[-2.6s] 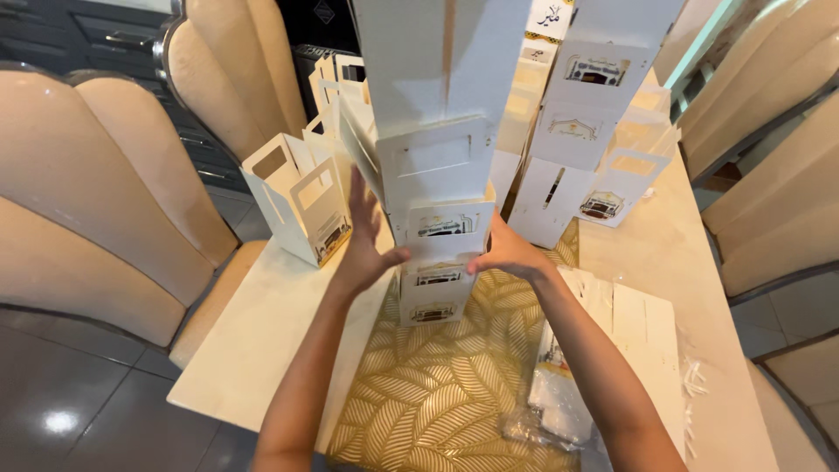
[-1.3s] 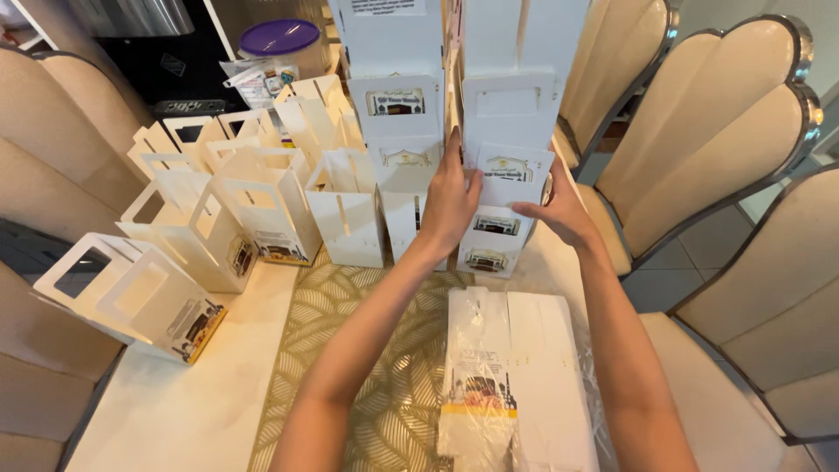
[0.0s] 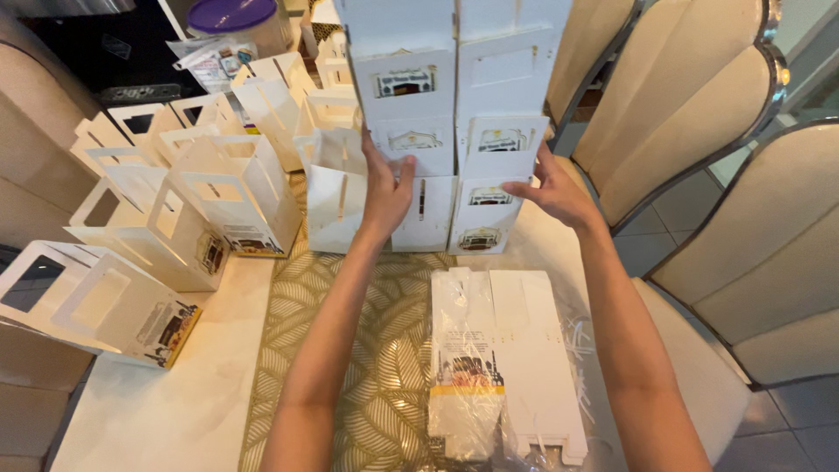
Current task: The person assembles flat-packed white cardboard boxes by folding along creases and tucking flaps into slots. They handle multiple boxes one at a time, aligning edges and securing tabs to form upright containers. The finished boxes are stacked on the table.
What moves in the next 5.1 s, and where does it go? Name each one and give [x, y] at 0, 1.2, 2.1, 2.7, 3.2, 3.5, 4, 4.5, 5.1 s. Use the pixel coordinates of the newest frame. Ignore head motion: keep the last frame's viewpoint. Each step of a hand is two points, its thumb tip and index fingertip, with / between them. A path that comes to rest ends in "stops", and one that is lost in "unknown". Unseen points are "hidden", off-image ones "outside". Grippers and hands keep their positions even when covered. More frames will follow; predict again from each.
tall stack of nested white boxes: [505, 115] [510, 132] [509, 111] [507, 110] [510, 114] [510, 113] [509, 135] stops
left hand: [410, 159]/[364, 125] [451, 293]/[433, 252] [356, 25]/outside [412, 42]/outside [395, 15]/outside [393, 16]/outside [371, 166]/[329, 133] [506, 377]/[505, 355] [497, 367]/[482, 336]
right hand: [503, 188]/[522, 124] [524, 282]/[528, 248] [576, 66]/[581, 17] [518, 98]/[573, 34] [539, 87]/[580, 33] [550, 88]/[588, 34] [555, 175]/[575, 140] [546, 347]/[566, 333] [531, 361]/[572, 350]

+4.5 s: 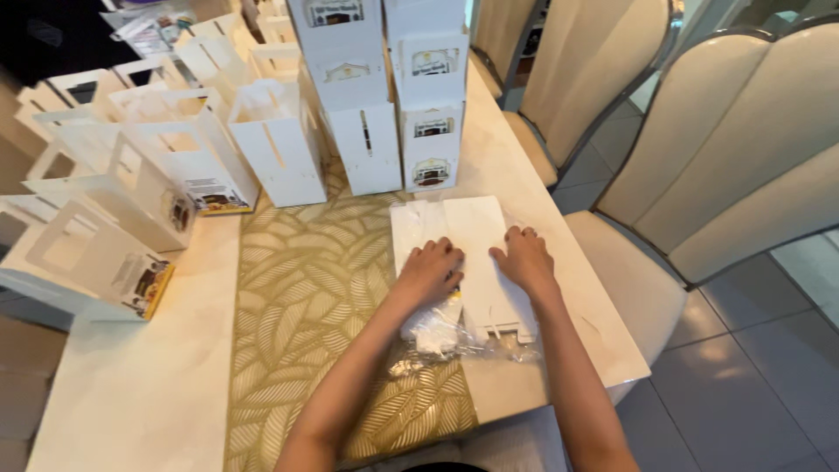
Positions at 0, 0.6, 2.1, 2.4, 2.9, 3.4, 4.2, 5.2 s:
white printed cardboard handle box: [461, 266] [465, 267] [479, 256] [520, 216] [494, 219] [485, 206] [479, 234] [470, 219]
left hand: [460, 278]/[458, 261] [453, 275]/[438, 251] [449, 294]/[430, 238] [444, 282]/[425, 239] [453, 229]/[465, 216] [465, 231]/[460, 221] [446, 229]/[480, 231] [431, 239]/[454, 234]
right hand: [494, 253]/[510, 240] [481, 265]/[517, 254] [493, 245]/[492, 235] [568, 226]/[566, 211] [538, 228]/[520, 214] [547, 226]/[516, 223] [514, 223]/[506, 228] [469, 223]/[480, 195]

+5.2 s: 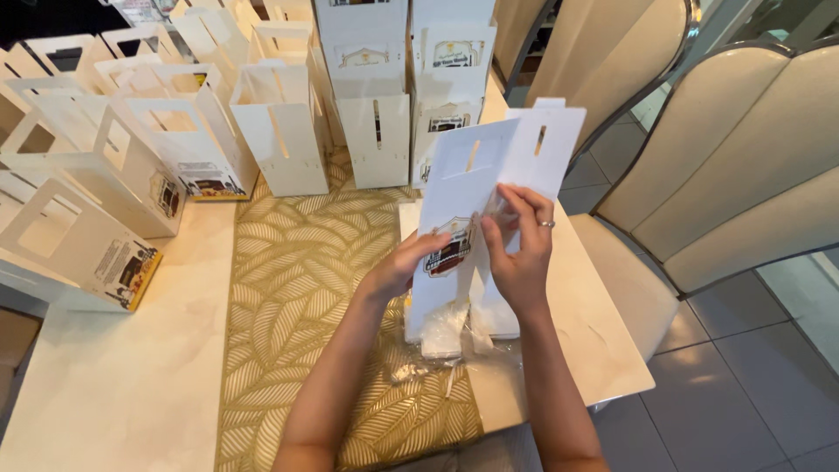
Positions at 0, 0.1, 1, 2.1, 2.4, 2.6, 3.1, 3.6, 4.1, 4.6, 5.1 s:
white printed cardboard handle box: [482, 216] [483, 218] [489, 182] [474, 161] [474, 144] [461, 153] [476, 180] [489, 149] [457, 160] [465, 144] [447, 118]
left hand: [441, 236]/[464, 231] [446, 241]/[468, 224] [438, 176]/[469, 145] [435, 163]/[445, 156] [431, 160]/[440, 160] [420, 164]/[437, 167] [436, 197]/[441, 181] [454, 190]/[460, 176] [406, 159]/[420, 152] [454, 209]/[371, 110] [446, 176]/[358, 102]
right hand: [485, 221]/[500, 192] [485, 215]/[499, 191] [501, 151]/[521, 124] [474, 203]/[484, 188] [503, 165]/[547, 123] [539, 149]/[591, 101] [591, 145]/[564, 134] [485, 166]/[508, 144] [481, 197]/[490, 184] [491, 195]/[509, 186] [502, 172]/[502, 133]

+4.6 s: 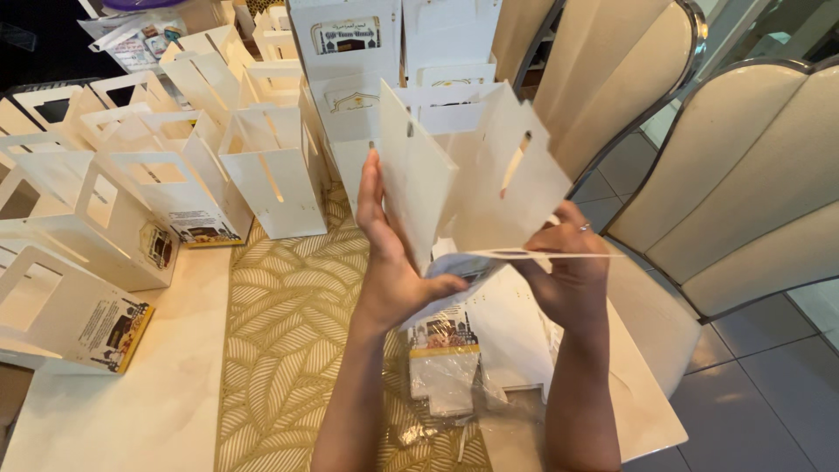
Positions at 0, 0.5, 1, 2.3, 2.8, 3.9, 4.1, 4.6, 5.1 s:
white printed cardboard handle box: [472, 203] [451, 175] [444, 179] [463, 191] [559, 254] [473, 272] [471, 272] [476, 286] [474, 282]
left hand: [463, 280]/[366, 170] [452, 243]/[352, 158] [456, 245]/[361, 167] [416, 220]/[372, 167] [519, 350]/[460, 213] [439, 308]/[435, 186] [438, 301]/[429, 179] [423, 288]/[446, 184] [416, 285]/[447, 207]
right hand: [503, 255]/[523, 246] [515, 235]/[511, 185] [506, 219]/[488, 206] [534, 251]/[541, 237] [662, 209]/[646, 227] [528, 350]/[513, 271] [505, 350]/[489, 294] [519, 317]/[521, 292] [510, 329]/[516, 291]

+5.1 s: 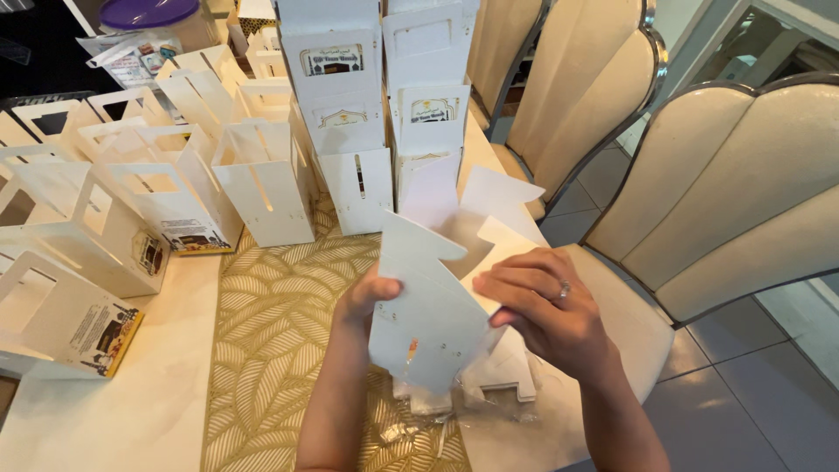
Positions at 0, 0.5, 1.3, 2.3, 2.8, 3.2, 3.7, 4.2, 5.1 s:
white printed cardboard handle box: [448, 282] [497, 235] [480, 238] [514, 268] [518, 256] [499, 250] [506, 250] [514, 254] [508, 249]
left hand: [394, 286]/[425, 215] [481, 309]/[427, 192] [446, 308]/[416, 191] [476, 317]/[457, 211] [501, 320]/[485, 241] [496, 298]/[472, 225] [502, 316]/[495, 244] [486, 315]/[480, 247] [491, 324]/[501, 255]
right hand: [480, 323]/[484, 287] [494, 274]/[500, 261] [501, 289]/[506, 248] [559, 246]/[568, 247] [563, 225]/[589, 212] [509, 266]/[522, 256] [503, 281]/[506, 282] [529, 278]/[535, 283] [542, 274]/[545, 245]

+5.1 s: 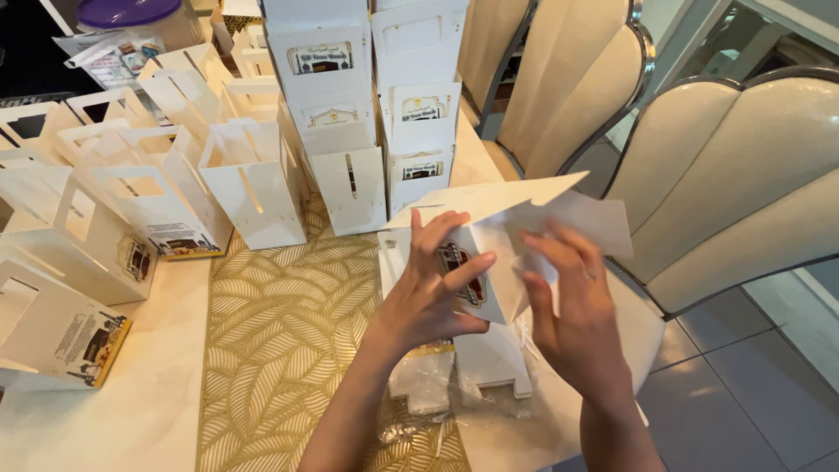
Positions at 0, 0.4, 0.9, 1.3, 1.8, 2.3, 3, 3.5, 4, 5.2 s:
white printed cardboard handle box: [498, 249] [499, 246] [496, 246] [498, 273] [493, 245] [488, 248] [488, 249] [496, 300] [457, 287] [484, 299]
left hand: [484, 324]/[492, 255] [477, 323]/[493, 259] [472, 324]/[477, 259] [446, 290]/[451, 218] [471, 315]/[458, 233] [463, 327]/[468, 267] [465, 328]/[461, 265] [441, 266]/[439, 209] [420, 249]/[444, 203] [450, 367]/[464, 269]
right hand: [532, 274]/[535, 244] [547, 263]/[549, 249] [552, 270]/[557, 259] [580, 278]/[598, 237] [527, 277]/[536, 245] [521, 262]/[536, 256] [522, 250]/[527, 234] [565, 262]/[558, 194] [535, 255]/[516, 232] [528, 289]/[530, 280]

